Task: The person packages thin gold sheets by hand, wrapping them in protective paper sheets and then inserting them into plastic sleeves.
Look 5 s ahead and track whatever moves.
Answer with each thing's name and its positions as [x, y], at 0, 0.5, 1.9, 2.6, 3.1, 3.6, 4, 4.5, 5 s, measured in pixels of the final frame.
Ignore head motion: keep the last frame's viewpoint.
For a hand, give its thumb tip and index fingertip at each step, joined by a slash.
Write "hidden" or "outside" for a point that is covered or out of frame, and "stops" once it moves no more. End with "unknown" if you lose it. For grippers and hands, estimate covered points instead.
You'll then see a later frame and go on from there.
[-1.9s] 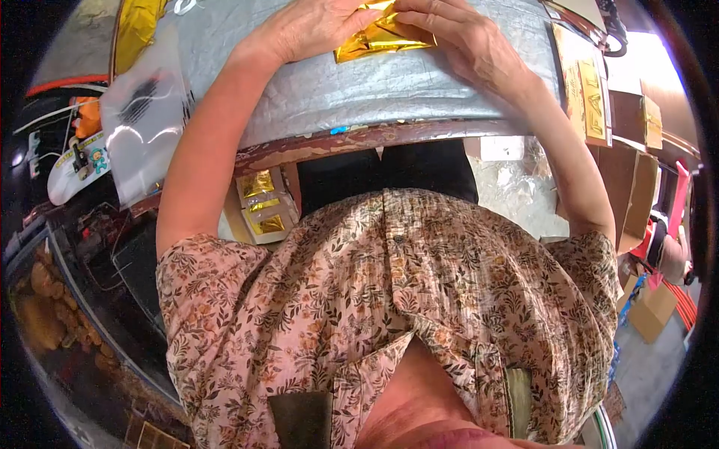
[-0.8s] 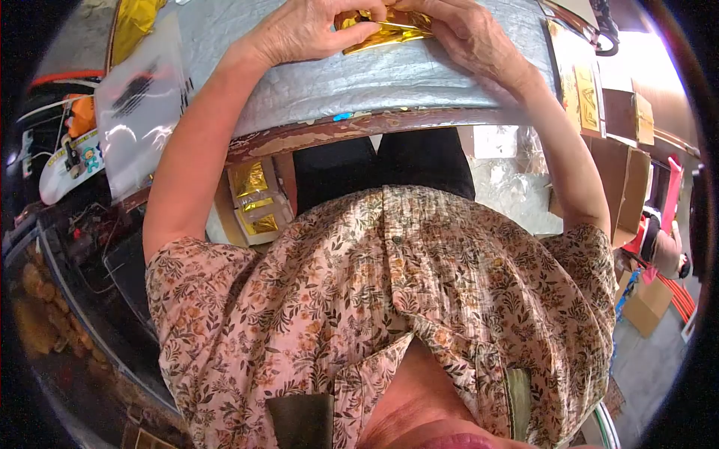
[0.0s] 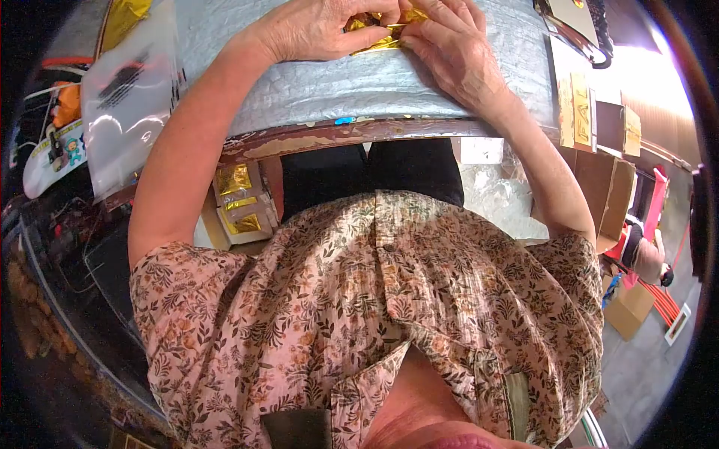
folded gold foil sheet: [382, 22] [381, 26] [385, 23] [396, 14] [390, 6] stops
left hand: [386, 31]/[384, 19] [386, 33]/[384, 21] [381, 38]/[391, 22] [381, 38]/[401, 24] [386, 35]/[397, 26] [385, 38]/[393, 31] [384, 38]/[391, 30] [378, 37]/[397, 25] [390, 39]/[410, 11]
right hand: [404, 41]/[403, 25] [405, 40]/[406, 29] [413, 41]/[418, 27] [417, 70]/[404, 39] [421, 67]/[409, 38] [421, 71]/[403, 40] [430, 63]/[423, 18] [425, 77]/[402, 40] [425, 75]/[400, 44]

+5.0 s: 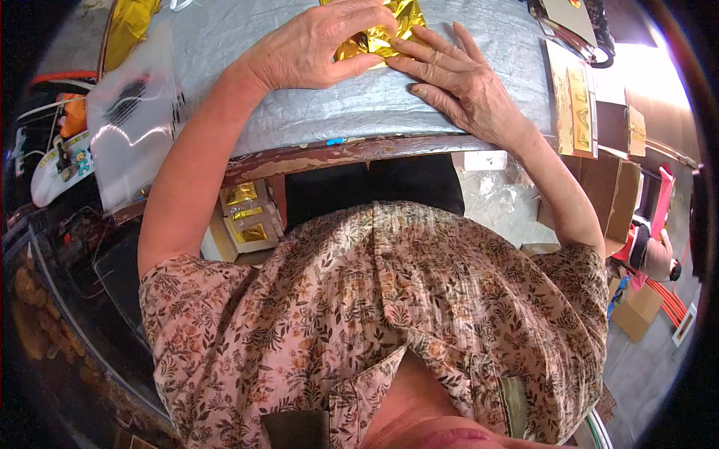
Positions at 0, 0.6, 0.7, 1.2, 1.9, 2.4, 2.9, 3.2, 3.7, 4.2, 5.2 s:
folded gold foil sheet: [376, 25] [372, 23] [373, 21] [379, 14] [376, 16] [368, 21] [367, 22] [369, 20] [373, 21] [370, 21] [398, 15]
left hand: [381, 57]/[398, 28] [371, 57]/[397, 22] [371, 54]/[398, 20] [366, 61]/[381, 28] [359, 75]/[372, 51] [353, 64]/[361, 42] [343, 68]/[377, 51] [340, 71]/[376, 66] [351, 75]/[385, 57] [317, 67]/[356, 49] [360, 33]/[378, 16]
right hand: [419, 90]/[392, 60] [413, 93]/[389, 57] [414, 93]/[390, 56] [414, 93]/[390, 56] [401, 77]/[384, 14] [379, 89]/[367, 20] unknown

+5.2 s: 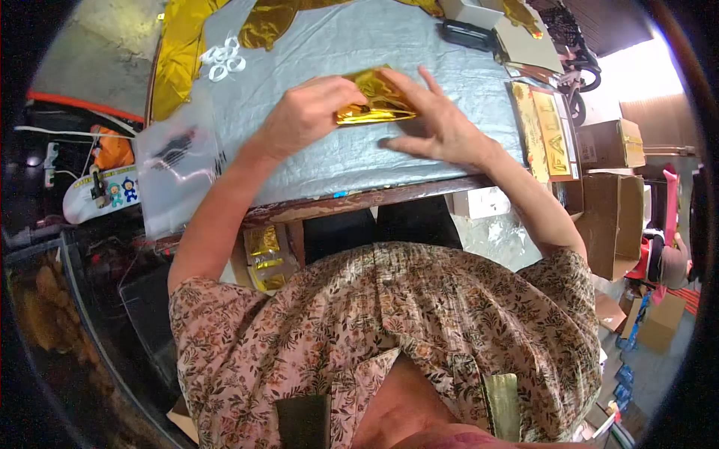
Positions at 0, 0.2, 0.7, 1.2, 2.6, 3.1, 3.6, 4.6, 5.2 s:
folded gold foil sheet: [374, 97] [375, 89] [393, 107] [406, 115] [562, 110] [601, 161] [594, 140] [393, 92] [363, 104]
beige cardboard sheet: [529, 47] [529, 47] [529, 47] [529, 47] [529, 47] [541, 48] [533, 45] [375, 107] [365, 111]
left hand: [350, 113]/[361, 99] [351, 90]/[353, 71] [373, 87]/[371, 83] [378, 104]/[394, 98] [479, 76]/[478, 62] [536, 62]/[520, 44] [524, 53]/[520, 50] [336, 170]/[348, 154] [359, 139]/[351, 111]
right hand: [391, 141]/[384, 69] [419, 103]/[413, 84] [429, 111]/[426, 116] [443, 121]/[437, 125] [578, 141]/[572, 136] [608, 182]/[604, 179] [604, 161]/[599, 158] [432, 86]/[431, 94] [396, 97]/[399, 106]

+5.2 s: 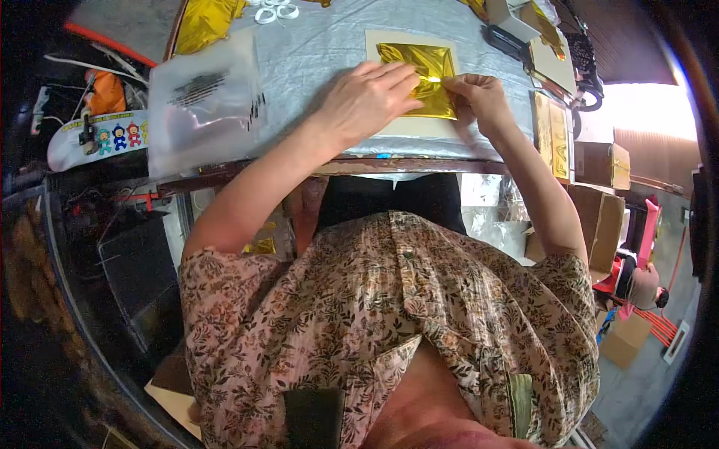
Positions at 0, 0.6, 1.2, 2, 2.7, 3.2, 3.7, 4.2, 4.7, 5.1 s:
thin clear plastic straw: hidden hidden hidden hidden hidden hidden hidden hidden [444, 17] [413, 26]
left hand: [414, 109]/[410, 83] [423, 106]/[413, 52] [394, 60]/[387, 39] [402, 97]/[391, 53] [443, 104]/[452, 58] [438, 101]/[447, 51] [436, 106]/[440, 64] [438, 110]/[439, 70] stops
right hand: [444, 80]/[445, 89] [448, 80]/[445, 87] [427, 101]/[432, 61] unknown

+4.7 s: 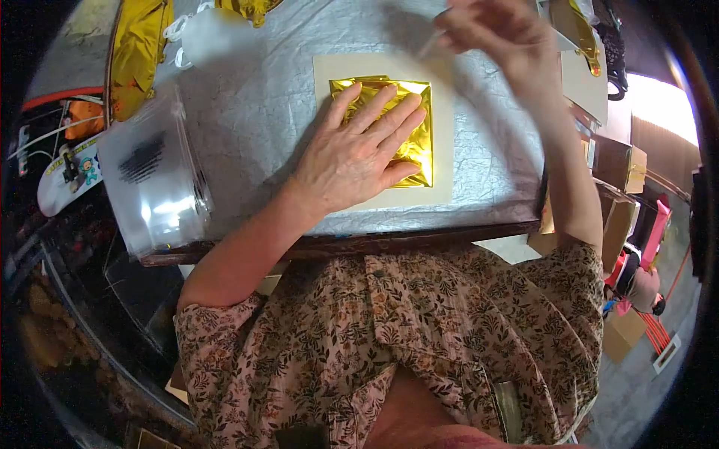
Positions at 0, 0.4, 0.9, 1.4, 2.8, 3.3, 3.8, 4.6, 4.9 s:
thin clear plastic straw: [429, 45] [381, 54] [375, 55] [370, 53] [368, 48] [371, 52] [377, 59] [373, 58] [387, 61]
right hand: [463, 11]/[457, 4] [401, 32]/[388, 31] [395, 32]/[378, 27] [384, 25]/[375, 33] [379, 18]/[376, 29] [376, 19]/[372, 29] [385, 24]/[380, 34] [383, 24]/[378, 33] [405, 23]/[397, 30]

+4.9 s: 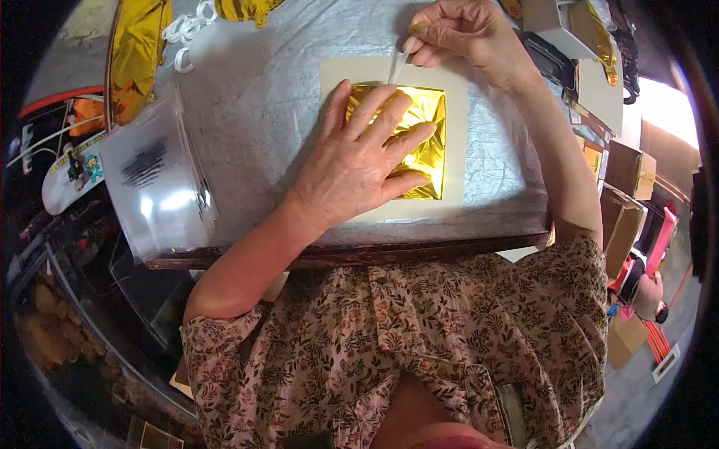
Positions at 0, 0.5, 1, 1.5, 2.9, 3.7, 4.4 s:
folded gold foil sheet: [392, 141] [393, 140] [394, 142] [394, 142] [392, 147] [388, 157] [387, 153]
thin clear plastic straw: [399, 66] [405, 63] [403, 69] [417, 66] [423, 76] [419, 82] [409, 76]
left hand: [421, 184]/[426, 132] [422, 181]/[425, 132] [421, 181]/[424, 133] [422, 180]/[426, 133] [419, 187]/[426, 137] [405, 201]/[423, 151] [410, 194]/[424, 144]
right hand: [418, 25]/[410, 33] [425, 23]/[417, 33] [416, 32]/[407, 41] [440, 36]/[433, 42] [452, 38]/[444, 48] [441, 48]/[432, 55] [429, 33]/[419, 43]

